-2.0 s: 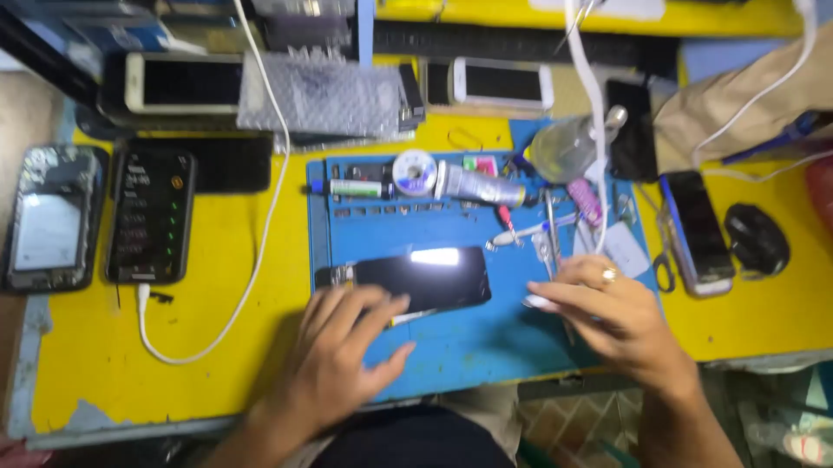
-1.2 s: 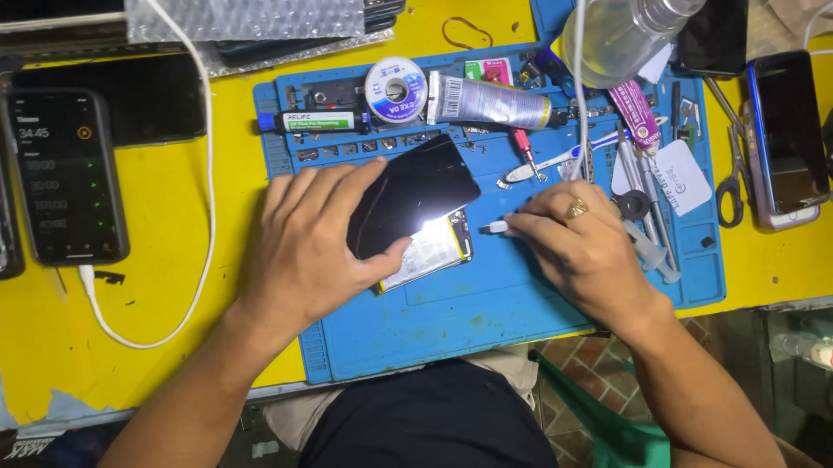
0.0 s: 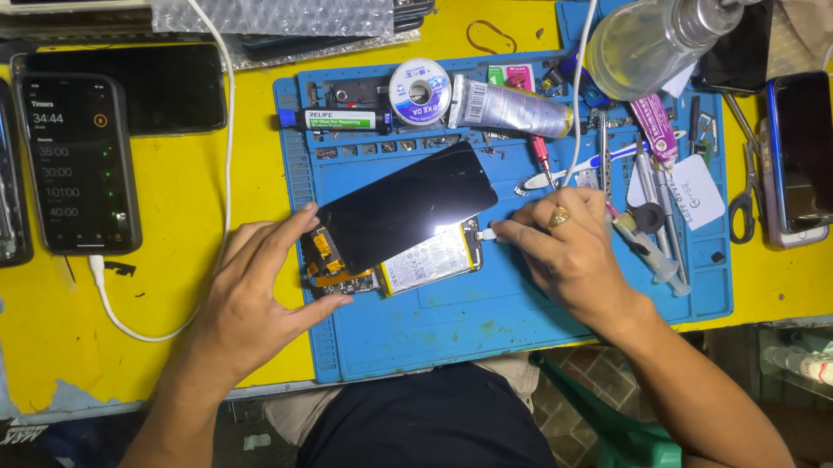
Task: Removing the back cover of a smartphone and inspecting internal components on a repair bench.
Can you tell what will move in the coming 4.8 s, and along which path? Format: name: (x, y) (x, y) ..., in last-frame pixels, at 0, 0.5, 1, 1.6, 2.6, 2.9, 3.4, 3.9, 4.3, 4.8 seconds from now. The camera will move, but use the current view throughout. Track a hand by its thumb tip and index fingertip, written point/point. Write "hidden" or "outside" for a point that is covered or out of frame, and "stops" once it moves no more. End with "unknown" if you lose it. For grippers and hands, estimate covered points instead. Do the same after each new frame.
black phone display panel: (406, 207) (406, 207) (406, 207) (406, 207) (411, 209) (410, 210) (401, 214) (407, 222) (422, 227) (534, 249)
white charging cable: (577, 117) (573, 126) (566, 128) (564, 124) (599, 117) (599, 115) (585, 116) stops
left hand: (344, 301)/(309, 208) (349, 311)/(311, 226) (349, 316)/(309, 222) (351, 317)/(313, 218) (393, 328)/(379, 233) (394, 333)/(380, 231) (321, 318)/(293, 274) (298, 314)/(275, 278) (279, 312)/(268, 281) (327, 251)/(333, 282)
right hand: (509, 226)/(494, 222) (510, 243)/(498, 238) (495, 259)/(490, 235) (491, 262)/(489, 240) (523, 245)/(528, 238) (521, 243)/(528, 239) (455, 263)/(428, 207) (438, 260)/(366, 192) (451, 266)/(384, 202) (539, 294)/(522, 227)

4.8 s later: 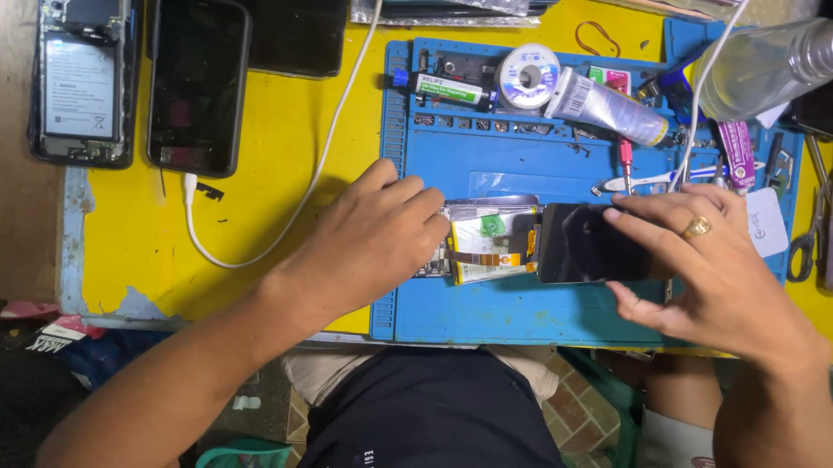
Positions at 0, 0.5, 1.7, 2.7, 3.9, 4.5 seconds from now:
black phone display panel: (612, 243) (611, 258) (602, 264) (595, 300) (612, 265) (604, 264)
silver phone battery with yellow edges: (492, 242) (492, 242) (498, 246) (521, 230) (362, 202) (340, 203)
left hand: (411, 209)/(413, 239) (421, 222)/(425, 246) (427, 225)/(433, 243) (499, 283)/(531, 184) (384, 240)/(374, 180) (443, 253)/(443, 267)
right hand: (608, 287)/(611, 217) (604, 300)/(612, 231) (598, 303)/(605, 239) (589, 341)/(595, 279) (604, 304)/(610, 240) (598, 304)/(606, 238)

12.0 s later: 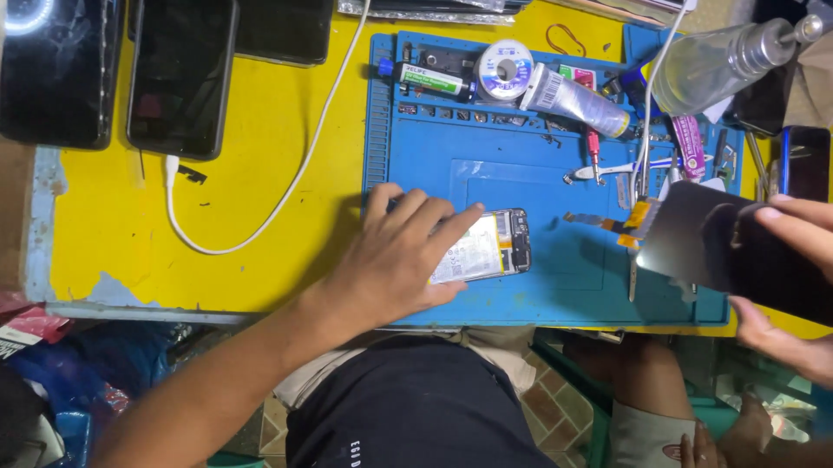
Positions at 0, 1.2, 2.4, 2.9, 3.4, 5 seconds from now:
black phone display panel: (742, 250) (608, 233) (481, 269) (498, 254) (507, 255) hidden
opened phone chassis: (456, 247) (456, 243) (465, 269) (482, 255) (487, 255) hidden
left hand: (461, 288)/(476, 210) (438, 292)/(456, 213) (446, 302)/(443, 199) (449, 295)/(450, 201) (452, 297)/(451, 203) (225, 89)/(225, 2)
right hand: (739, 312)/(768, 210) (591, 284)/(608, 217) (483, 295)/(471, 230) unknown

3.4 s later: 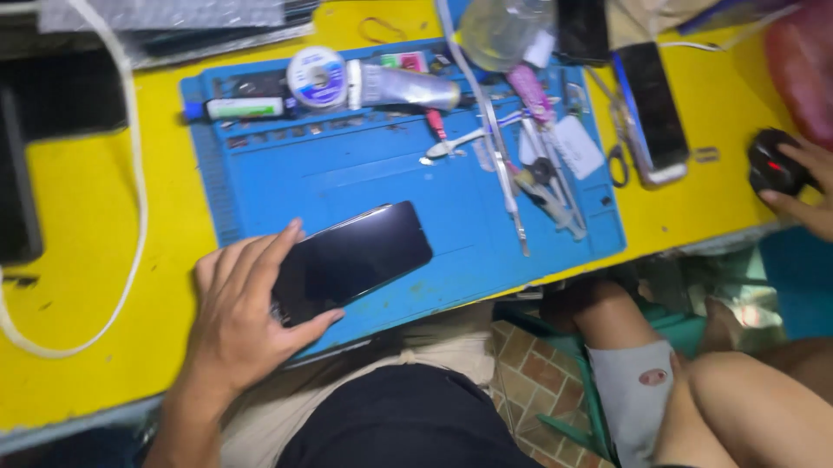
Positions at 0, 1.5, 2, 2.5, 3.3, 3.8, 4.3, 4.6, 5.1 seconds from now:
black phone display panel: (351, 261) hidden hidden hidden hidden outside stops
opened phone chassis: (348, 265) hidden hidden hidden hidden outside stops
white charging cable: (479, 97) (479, 97) (479, 97) (479, 97) (459, 81) (332, 84) (358, 59) stops
blue-edged smartphone: (649, 104) (649, 104) (650, 89) (688, 86) (264, 130) (241, 131) (226, 165) (238, 173) (247, 182)
left hand: (336, 315)/(295, 225) (7, 183)/outside unknown
right hand: (760, 198)/(775, 148) (567, 181)/(562, 195) (612, 130)/(667, 104) (635, 138)/(712, 84) (478, 213)/(493, 183) (431, 255)/(430, 234) (361, 246)/(352, 236) (331, 290)/(322, 274) (279, 311)/(279, 288)

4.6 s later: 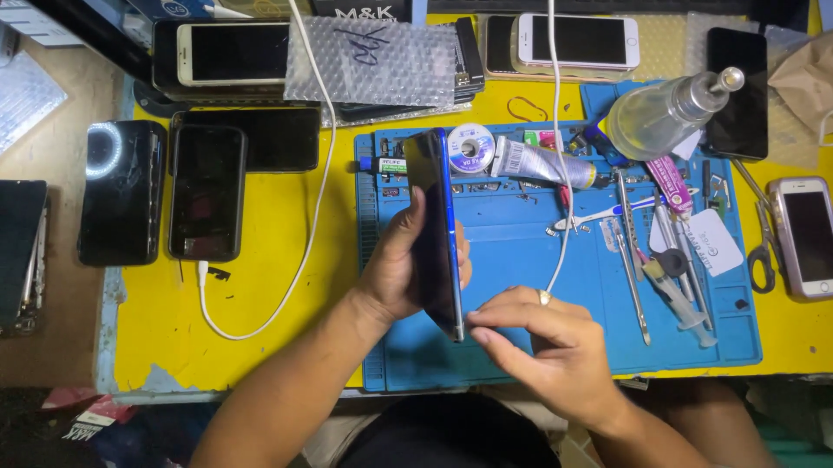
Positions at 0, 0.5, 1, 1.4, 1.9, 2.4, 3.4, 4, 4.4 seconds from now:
blue-edged smartphone: (436, 234) (441, 243) (454, 213) (451, 215) stops
left hand: (416, 194)/(452, 234) (433, 204)/(469, 226) (446, 219)/(500, 191) (440, 219)/(492, 193) (450, 224)/(488, 196) (449, 221)/(489, 196) (408, 208)/(495, 200) (405, 208)/(489, 197) (409, 215)/(490, 200)
right hand: (474, 336)/(471, 321) (434, 346)/(440, 328) (490, 322)/(502, 282) (495, 298)/(497, 281) (496, 294)/(495, 280) (491, 294)/(493, 279) (493, 296)/(493, 279) (489, 288)/(497, 288) (488, 291)/(495, 284)

